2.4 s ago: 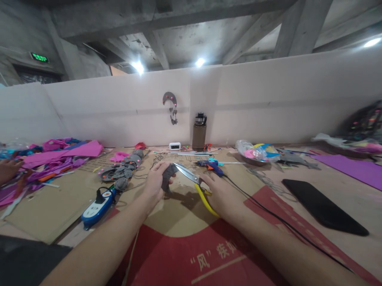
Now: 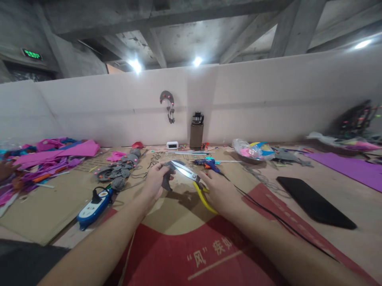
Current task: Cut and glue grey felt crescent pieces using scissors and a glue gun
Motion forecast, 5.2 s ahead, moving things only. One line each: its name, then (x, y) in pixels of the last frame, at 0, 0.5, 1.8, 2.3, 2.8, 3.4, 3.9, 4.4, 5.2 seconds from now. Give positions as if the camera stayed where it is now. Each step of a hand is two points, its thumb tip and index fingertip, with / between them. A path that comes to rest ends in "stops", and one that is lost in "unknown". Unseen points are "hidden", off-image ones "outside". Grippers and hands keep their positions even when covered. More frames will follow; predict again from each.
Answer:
left hand: (172, 166)/(171, 164) (172, 166)/(172, 166) (176, 167)/(174, 165) (174, 167)/(173, 164) (174, 167)/(174, 164) (174, 167)/(174, 164) (172, 166)/(172, 164) (173, 166)/(173, 165) (166, 161)/(171, 161)

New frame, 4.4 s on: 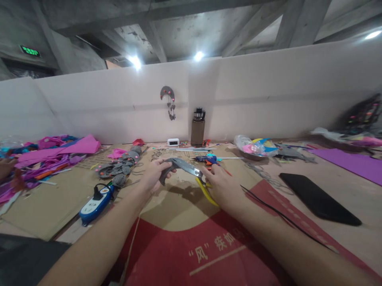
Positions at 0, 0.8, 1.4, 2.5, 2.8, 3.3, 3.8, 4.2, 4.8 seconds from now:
grey felt crescent: (169, 167) (167, 164) (169, 159) (170, 165) (173, 168) (168, 164) (170, 159) (174, 165) (186, 157)
scissors with yellow and orange handles: (199, 175) (200, 173) (199, 178) (197, 185) stops
left hand: (174, 163)/(174, 162) (167, 158)/(172, 158) (168, 158)/(166, 157) (173, 164)/(170, 162) (178, 168)/(174, 165) (171, 163)/(167, 161) (171, 162)/(169, 159) (173, 164)/(171, 163) (179, 165)/(178, 163)
right hand: (207, 182)/(201, 171) (206, 180)/(201, 172) (204, 185)/(198, 177) (198, 176)/(194, 171) (184, 168)/(184, 169) (178, 198)/(178, 203) (184, 172)/(180, 180) (184, 168)/(184, 177) (184, 173)/(184, 178)

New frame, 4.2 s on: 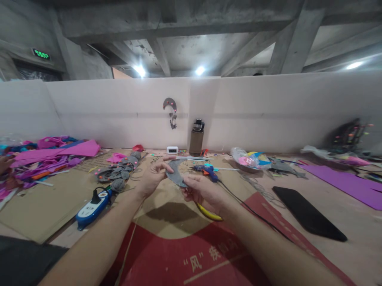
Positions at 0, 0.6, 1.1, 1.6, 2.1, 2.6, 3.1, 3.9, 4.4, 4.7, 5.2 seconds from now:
grey felt crescent: (174, 172) (186, 165) (181, 169) (178, 170) (179, 170) (184, 181) (179, 172) (182, 172) (181, 171) (178, 173) (180, 183)
left hand: (174, 172)/(172, 170) (179, 173)/(178, 171) (171, 170)/(170, 169) (170, 167)/(168, 165) (174, 169)/(173, 167) (183, 180)/(182, 180) (183, 176)/(181, 170) (182, 180)/(181, 166) (182, 179)/(181, 166) (184, 178)/(182, 173) (183, 175)/(181, 176)
right hand: (184, 176)/(183, 185) (183, 181)/(183, 186) (184, 184)/(184, 182) (186, 175)/(186, 178) (186, 177)/(184, 177) (189, 177)/(188, 179) (190, 178)/(187, 180) (187, 179)/(184, 179) (188, 180)/(186, 183) (188, 180)/(186, 183) (188, 175)/(187, 178)

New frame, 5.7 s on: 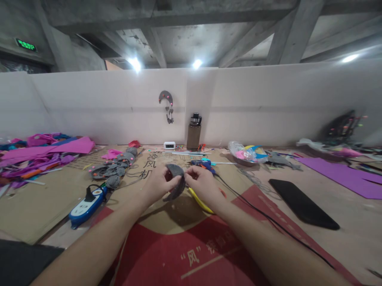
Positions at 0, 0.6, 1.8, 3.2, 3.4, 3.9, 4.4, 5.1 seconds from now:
grey felt crescent: (178, 180) (178, 180) (176, 178) (178, 174) (174, 174) (168, 169) (161, 164) (159, 164)
scissors with yellow and orange handles: (192, 188) (192, 188) (192, 188) (192, 188) (192, 188) (192, 189) (195, 167) (187, 175)
left hand: (180, 176)/(179, 176) (180, 173)/(177, 172) (177, 169)/(175, 172) (179, 172)/(178, 174) (174, 167)/(172, 169) (168, 162)/(167, 164) (160, 160)/(157, 162) (159, 158)/(156, 160)
right hand: (185, 175)/(184, 178) (188, 173)/(188, 175) (184, 173)/(182, 176) (186, 172)/(183, 173) (192, 178)/(193, 182) (204, 196)/(199, 189) (200, 181)/(190, 170) (194, 183)/(187, 172)

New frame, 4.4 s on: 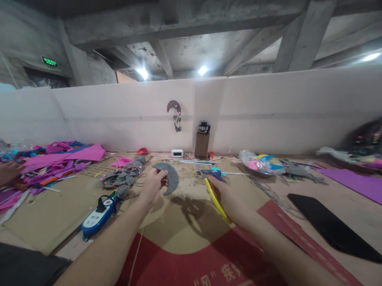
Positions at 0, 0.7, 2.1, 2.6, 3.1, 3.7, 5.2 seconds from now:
scissors with yellow and orange handles: (207, 180) (200, 189) (199, 190) (199, 191) (200, 193) (199, 190) (200, 194)
right hand: (211, 194)/(201, 181) (205, 195)/(198, 183) (208, 198)/(198, 185) (207, 200)/(199, 186) (207, 199)/(197, 187) (206, 200)/(199, 186) (209, 203)/(198, 190)

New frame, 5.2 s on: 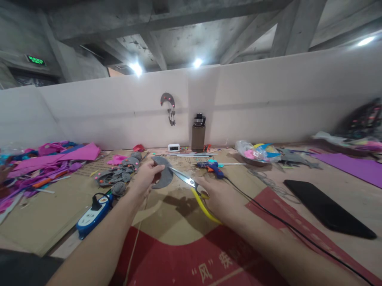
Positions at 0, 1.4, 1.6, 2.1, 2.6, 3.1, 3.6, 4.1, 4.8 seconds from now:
grey felt crescent: (166, 172) (163, 162) (165, 163) (165, 163) (164, 162) (165, 164) (166, 166) (164, 163) (164, 163)
left hand: (167, 165)/(163, 166) (163, 161)/(159, 159) (163, 161)/(161, 160) stops
right hand: (206, 194)/(194, 183) (200, 192)/(195, 178) (203, 190)/(197, 175) (201, 191)/(194, 178) (200, 192)/(194, 179) (199, 192)/(194, 181) (201, 192)/(196, 185) (200, 193)/(194, 180) (202, 189)/(196, 177)

